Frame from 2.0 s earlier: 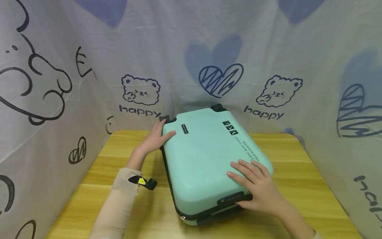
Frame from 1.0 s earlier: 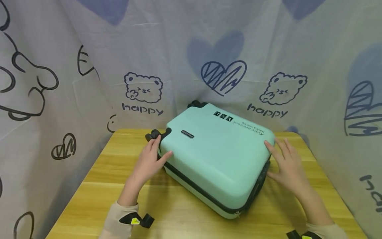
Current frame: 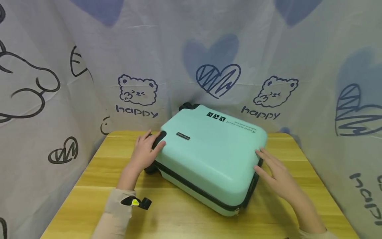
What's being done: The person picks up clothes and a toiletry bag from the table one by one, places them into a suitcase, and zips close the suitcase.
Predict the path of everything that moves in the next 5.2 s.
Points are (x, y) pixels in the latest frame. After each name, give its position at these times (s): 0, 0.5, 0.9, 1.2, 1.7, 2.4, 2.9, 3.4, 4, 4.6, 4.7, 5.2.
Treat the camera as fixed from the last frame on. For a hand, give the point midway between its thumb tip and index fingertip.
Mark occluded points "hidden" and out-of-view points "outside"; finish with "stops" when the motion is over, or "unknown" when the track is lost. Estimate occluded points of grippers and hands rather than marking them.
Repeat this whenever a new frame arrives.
mint green hard-shell suitcase: (211, 157) (206, 149) (206, 148) (207, 147) (202, 148) (202, 142) stops
left hand: (164, 136) (162, 140) (163, 138) (173, 139) (172, 145) unknown
right hand: (250, 156) (244, 139) (237, 140) (228, 153) (229, 152) (234, 142) (249, 154) (246, 168) (246, 171) stops

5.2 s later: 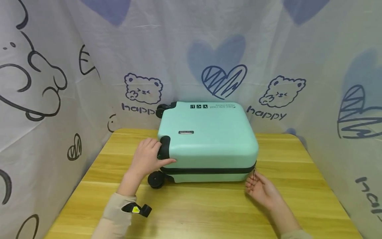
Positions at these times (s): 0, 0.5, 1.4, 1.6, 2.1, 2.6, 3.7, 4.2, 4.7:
right hand: (250, 171) (253, 171) (251, 173) (239, 175) (236, 177) (228, 177) (216, 177) (197, 178) (195, 178)

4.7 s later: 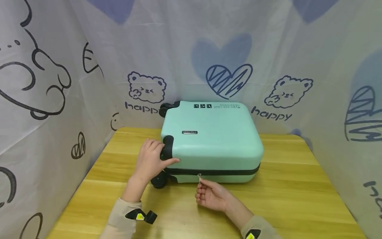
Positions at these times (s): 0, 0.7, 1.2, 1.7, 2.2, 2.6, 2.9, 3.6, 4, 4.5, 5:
left hand: (172, 153) (167, 157) (175, 169) (189, 174) (196, 177) (202, 176) (200, 175) (196, 176) (195, 176) (189, 176) (184, 175)
right hand: (199, 179) (201, 183) (218, 164) (228, 143) (221, 148) (221, 148) unknown

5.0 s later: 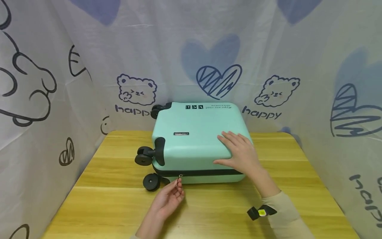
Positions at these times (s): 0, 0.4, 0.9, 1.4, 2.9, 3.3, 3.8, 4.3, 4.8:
left hand: (177, 177) (158, 176) (157, 175) (153, 172) (141, 131) (150, 123) (161, 128) (160, 131) (161, 142)
right hand: (214, 148) (214, 148) (214, 148) (213, 148) (213, 148) (213, 148) (213, 148) (213, 151) (221, 152)

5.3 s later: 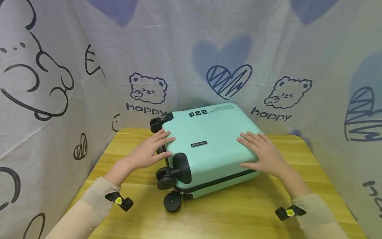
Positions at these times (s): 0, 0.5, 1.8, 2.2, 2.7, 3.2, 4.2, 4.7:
left hand: (173, 145) (172, 133) (175, 147) (175, 150) (172, 140) (173, 142) (179, 152) (188, 154)
right hand: (235, 151) (227, 157) (241, 146) (242, 146) (239, 164) (241, 161) (243, 142) (244, 134)

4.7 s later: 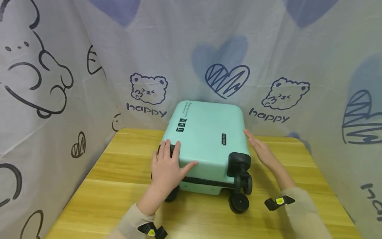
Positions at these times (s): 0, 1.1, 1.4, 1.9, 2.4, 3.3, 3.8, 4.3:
left hand: (186, 151) (185, 152) (185, 152) (186, 151) (185, 152) (161, 150) (167, 151) (167, 150)
right hand: (242, 133) (248, 157) (247, 167) (245, 176) (247, 183) (248, 184) (246, 182) (242, 180)

